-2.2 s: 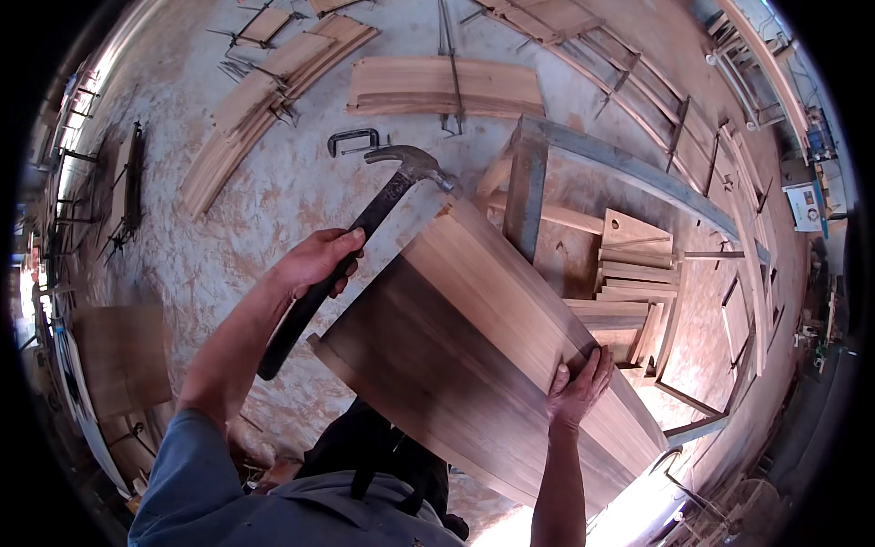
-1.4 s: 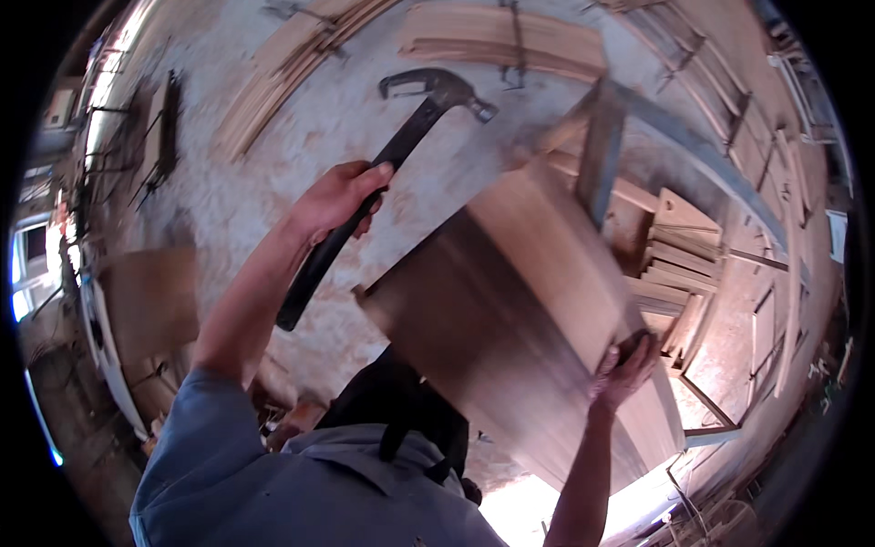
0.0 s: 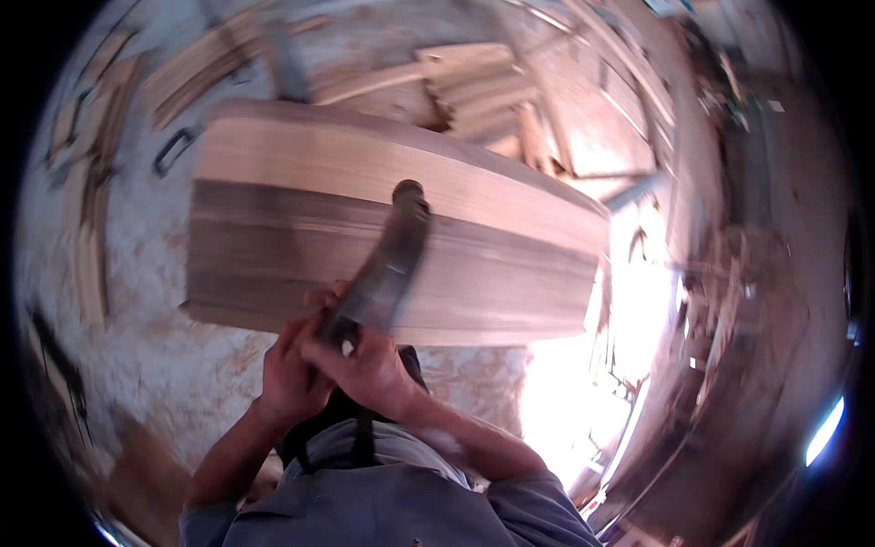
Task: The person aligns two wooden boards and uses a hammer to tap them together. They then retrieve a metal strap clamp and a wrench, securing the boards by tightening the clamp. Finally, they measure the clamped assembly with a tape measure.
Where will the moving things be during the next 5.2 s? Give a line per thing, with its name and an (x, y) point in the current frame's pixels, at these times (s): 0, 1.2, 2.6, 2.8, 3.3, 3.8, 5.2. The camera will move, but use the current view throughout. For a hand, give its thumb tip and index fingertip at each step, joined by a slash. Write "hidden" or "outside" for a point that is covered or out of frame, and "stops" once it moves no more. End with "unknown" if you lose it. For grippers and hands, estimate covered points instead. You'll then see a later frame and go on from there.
claw hammer with black handle: (376, 284) (623, 376) (621, 374) (626, 378) (627, 377) (654, 361) (456, 232)
striped glued wooden panel: (390, 232) (519, 261) (513, 260) (514, 259) (511, 253) (510, 258) (480, 262)
left hand: (331, 357)/(324, 318) (487, 319)/(507, 305) (481, 320)/(499, 303) (484, 319)/(500, 304) (488, 321)/(503, 307) (472, 324)/(499, 303) (437, 251)/(414, 242)
right hand: (326, 333)/(339, 298) (583, 360)/(570, 367) (581, 359)/(568, 367) (588, 363)/(575, 367) (584, 362)/(576, 370) (603, 350)/(595, 354) (490, 467)/(486, 464)

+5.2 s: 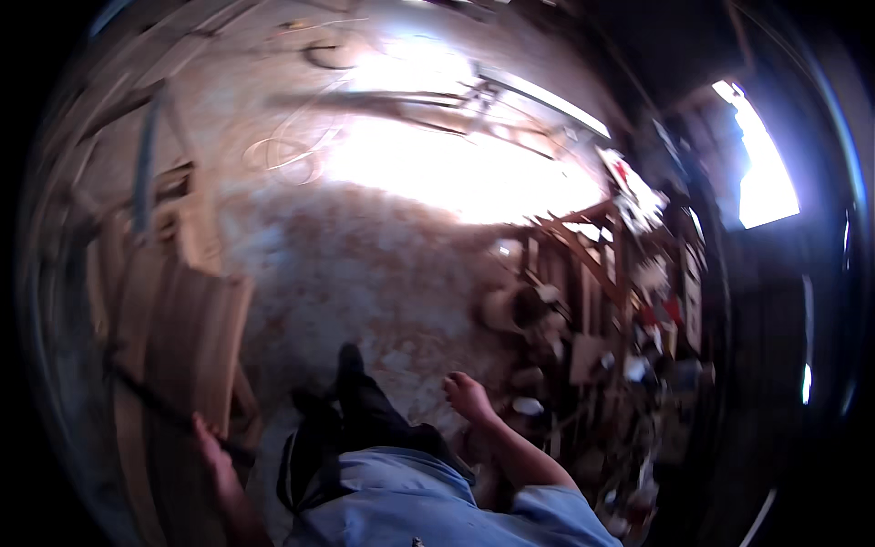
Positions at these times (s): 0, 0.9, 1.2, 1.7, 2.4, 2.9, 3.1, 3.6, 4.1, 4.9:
short steel ruler: hidden hidden hidden hidden (561, 327) (482, 321) (426, 328) (226, 208) (178, 219) (171, 219)
left hand: (191, 411)/(195, 416) (260, 287)/(236, 271) (345, 278)/(323, 267) (393, 344)/(376, 329) (557, 318)/(544, 311) (459, 362)/(460, 364) (416, 388)/(419, 394) (232, 442)/(229, 442) (186, 422)/(166, 430) (191, 421)/(174, 433)
right hand: (447, 381)/(449, 375) (578, 371)/(573, 375) (628, 344)/(624, 343) (618, 349)/(615, 345) (562, 334)/(553, 325) (494, 310)/(483, 317) (417, 334)/(417, 344) (225, 193)/(222, 204) (175, 206)/(177, 216) (168, 206)/(170, 216)

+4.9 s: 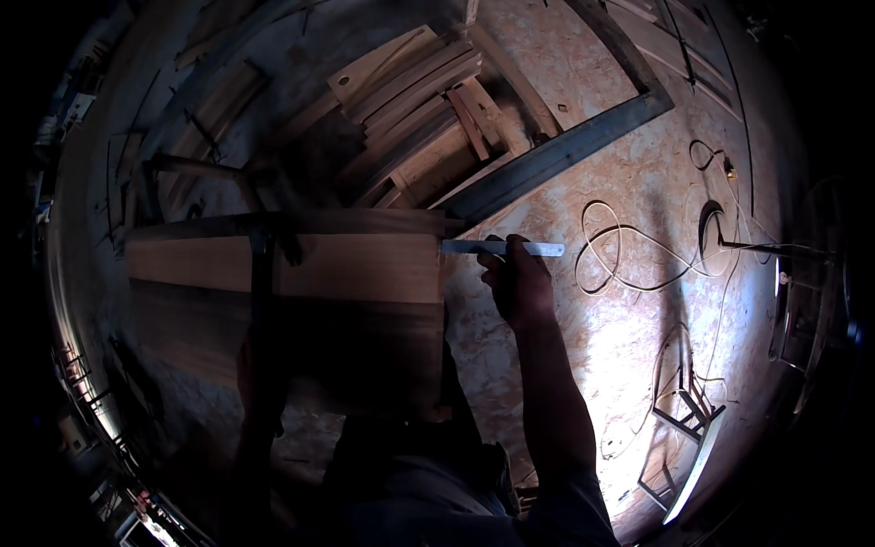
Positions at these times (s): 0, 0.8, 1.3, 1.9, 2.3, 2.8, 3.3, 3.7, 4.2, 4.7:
short steel ruler: (502, 248) (498, 247) (497, 247) (497, 247) (503, 251) (499, 249) (499, 249) (507, 262) (491, 398) (485, 397)
right hand: (518, 238)/(504, 238) (516, 241)/(497, 232) (514, 240)/(496, 233) (512, 241)/(495, 235) (520, 245)/(501, 238) (513, 243)/(498, 235) (513, 240)/(496, 234) (527, 254)/(508, 247) (505, 393)/(491, 388) (498, 393)/(485, 385)

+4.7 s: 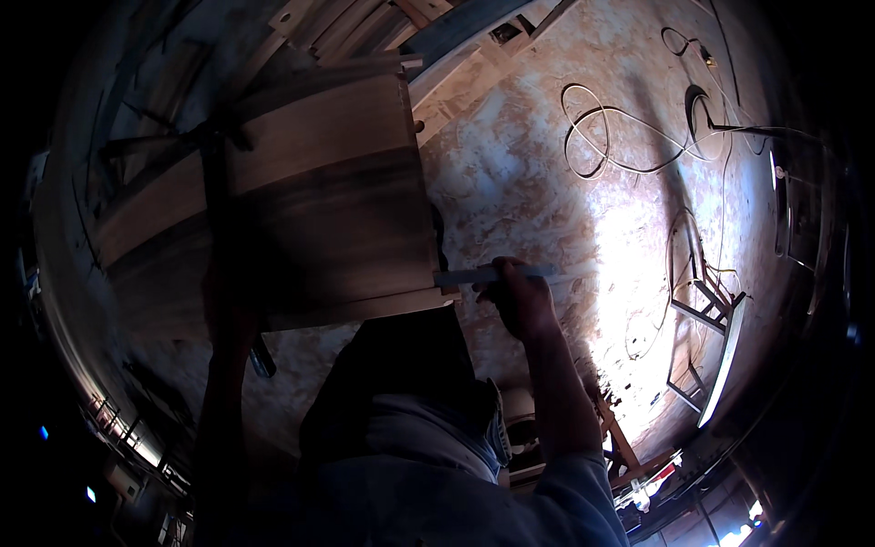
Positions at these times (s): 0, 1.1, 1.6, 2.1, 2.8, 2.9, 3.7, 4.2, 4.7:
claw hammer with black handle: (223, 239) hidden (221, 234) (223, 234) (235, 253) stops
short steel ruler: (495, 273) (494, 271) (495, 271) (496, 272) (353, 328) (309, 346) (210, 384) (200, 361) (206, 368)
right hand: (509, 264)/(492, 261) (507, 261)/(490, 256) (508, 261)/(490, 258) (510, 262)/(493, 258) (348, 320)/(353, 322) (309, 341)/(308, 342) (216, 374)/(213, 375) (196, 358)/(195, 356) (204, 369)/(209, 366)

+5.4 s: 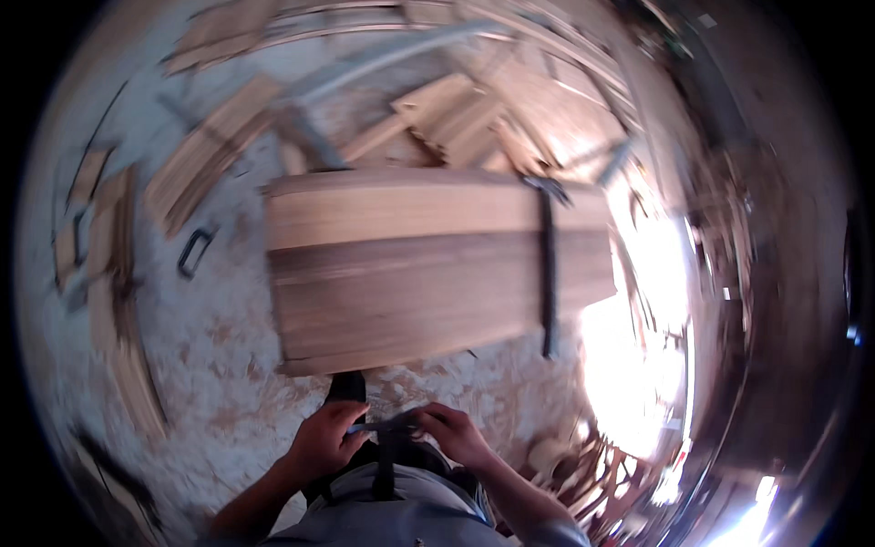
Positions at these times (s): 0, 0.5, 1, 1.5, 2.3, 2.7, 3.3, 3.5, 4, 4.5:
claw hammer with black handle: (548, 263) (548, 263) (548, 263) (548, 263) (548, 263) (548, 263) (548, 263) (548, 263) (550, 256) (602, 423)
short steel ruler: (386, 425) (483, 481) (548, 510) outside outside hidden hidden hidden hidden hidden
left hand: (364, 432)/(364, 410) (459, 471)/(460, 468) (507, 352)/(505, 352) (497, 376)/(490, 369) (542, 462)/(539, 455) (515, 482)/(510, 469) (313, 478)/(309, 480) (325, 512)/(319, 510) (317, 451)/(314, 452) (330, 464)/(326, 464)
right hand: (422, 417)/(411, 415) (504, 493)/(500, 484) (536, 520)/(535, 516) outside outside outside (537, 409)/(536, 392) (528, 344)/(532, 324) (541, 312)/(531, 322) (576, 455)/(566, 452)

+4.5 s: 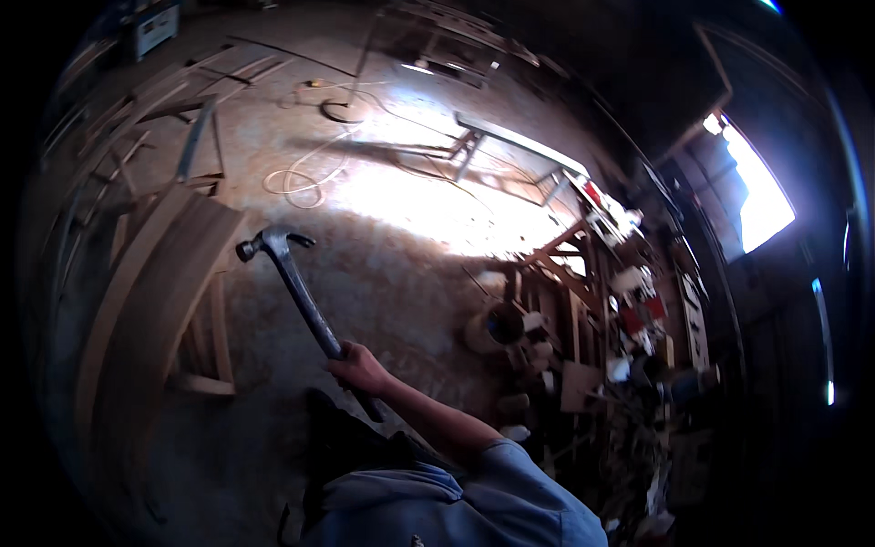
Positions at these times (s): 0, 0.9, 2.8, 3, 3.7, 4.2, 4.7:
claw hammer with black handle: (309, 312) (618, 420) hidden hidden hidden hidden hidden
left hand: (299, 537)/(302, 538) (339, 412)/(336, 414) unknown
right hand: (325, 363)/(334, 365) (591, 430)/(588, 437) (423, 400)/(421, 395) (379, 400)/(380, 392) (245, 519)/(247, 511) outside unknown

